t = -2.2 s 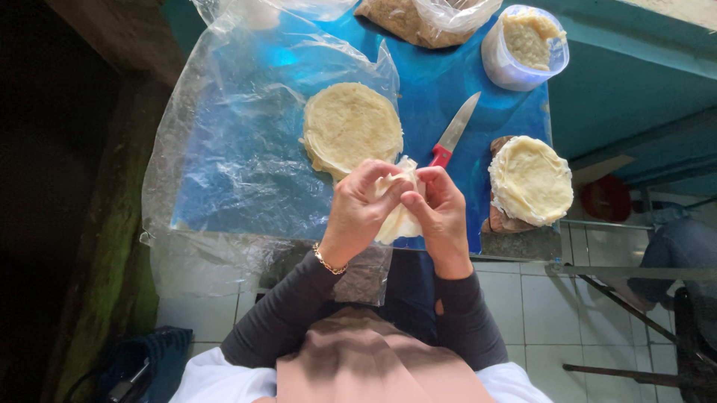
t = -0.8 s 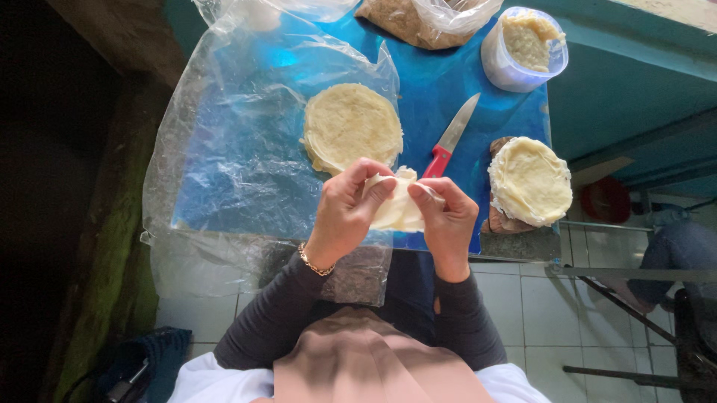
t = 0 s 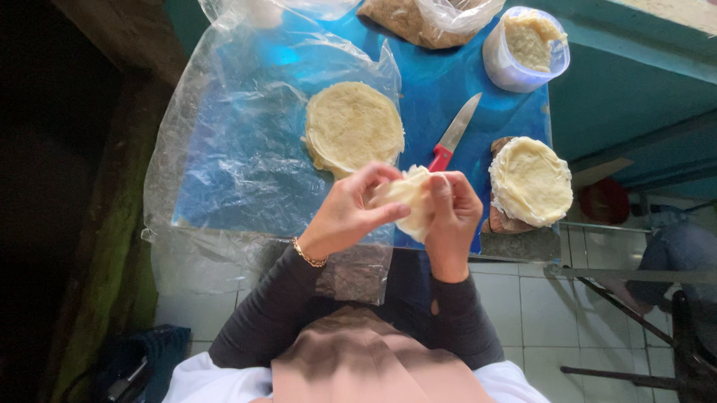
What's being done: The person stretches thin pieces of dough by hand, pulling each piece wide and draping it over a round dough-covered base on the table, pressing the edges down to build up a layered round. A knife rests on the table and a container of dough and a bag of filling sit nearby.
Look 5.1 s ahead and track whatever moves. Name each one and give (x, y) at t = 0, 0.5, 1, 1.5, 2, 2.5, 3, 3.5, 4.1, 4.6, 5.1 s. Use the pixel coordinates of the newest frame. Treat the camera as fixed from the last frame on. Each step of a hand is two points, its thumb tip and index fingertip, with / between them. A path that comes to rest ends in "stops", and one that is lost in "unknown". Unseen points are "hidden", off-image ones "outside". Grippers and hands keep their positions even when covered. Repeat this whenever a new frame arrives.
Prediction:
thin round dough sheet: (416, 204) (420, 203) (436, 192) (467, 207) (495, 230) (505, 227) (533, 220) (587, 153) (542, 176) (541, 175) (535, 181)
thin round dough sheet: (403, 198) (393, 200) (369, 168) (367, 153) (364, 138) stops
left hand: (399, 207)/(398, 187) (389, 187)/(388, 179) (353, 157)/(352, 155) (426, 143)/(417, 127) (464, 221)/(463, 216) (515, 223)/(513, 212) (505, 224)/(524, 192) (567, 125)/(570, 118) (489, 181)/(489, 182) (474, 201)/(490, 201) (517, 144)/(521, 144)
right hand: (439, 178)/(428, 185) (454, 175)/(444, 182) (483, 167)/(474, 173) (505, 186)/(486, 174) (535, 224)/(527, 214) (538, 235)/(567, 189) (547, 208)/(552, 201) (646, 147)/(649, 147) (546, 211)/(551, 206) (532, 224)/(526, 211) (531, 227)/(524, 215)

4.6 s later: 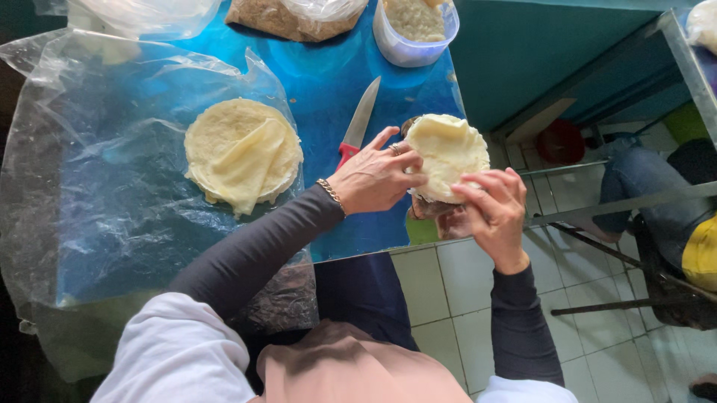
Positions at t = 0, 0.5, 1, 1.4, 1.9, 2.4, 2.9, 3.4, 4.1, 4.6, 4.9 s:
thin round dough sheet: (447, 156) (450, 160) (448, 160) (444, 161) (431, 163) (431, 163) (431, 163) (431, 163) hidden hidden hidden
thin round dough sheet: (250, 163) (250, 163) (250, 163) (250, 163) (250, 163) (255, 164) (301, 188) (407, 204) (448, 159) stops
left hand: (405, 188)/(420, 184) (439, 118)/(443, 118) (436, 121)/(449, 116) (439, 114)/(435, 112) (276, 191)/(265, 172) (270, 146)/(258, 137) (312, 167)/(315, 135) (386, 218)/(391, 196) (432, 122)/(434, 118) (421, 126)/(425, 107) (428, 126)/(447, 95)
right hand: (467, 198)/(456, 187) (466, 201)/(455, 191) (464, 200)/(454, 191) (459, 179)/(467, 157) (368, 177)/(363, 163) (282, 140)/(264, 120) (371, 168)/(366, 136) (437, 196)/(435, 182) (488, 150)/(492, 136) (479, 140)/(480, 129) (486, 145)/(488, 133)

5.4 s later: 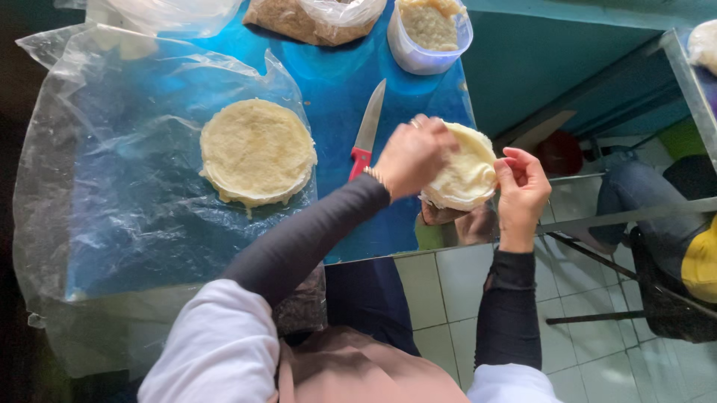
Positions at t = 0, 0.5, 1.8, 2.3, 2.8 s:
left hand: (441, 161)/(452, 153) (464, 204)/(467, 192) (287, 182)/(281, 167) (270, 187)/(265, 182) (271, 174)/(257, 159)
right hand: (497, 160)/(505, 151) (504, 159)/(515, 146) (399, 180)/(398, 168) (302, 190)/(300, 180) (296, 177)/(295, 172)

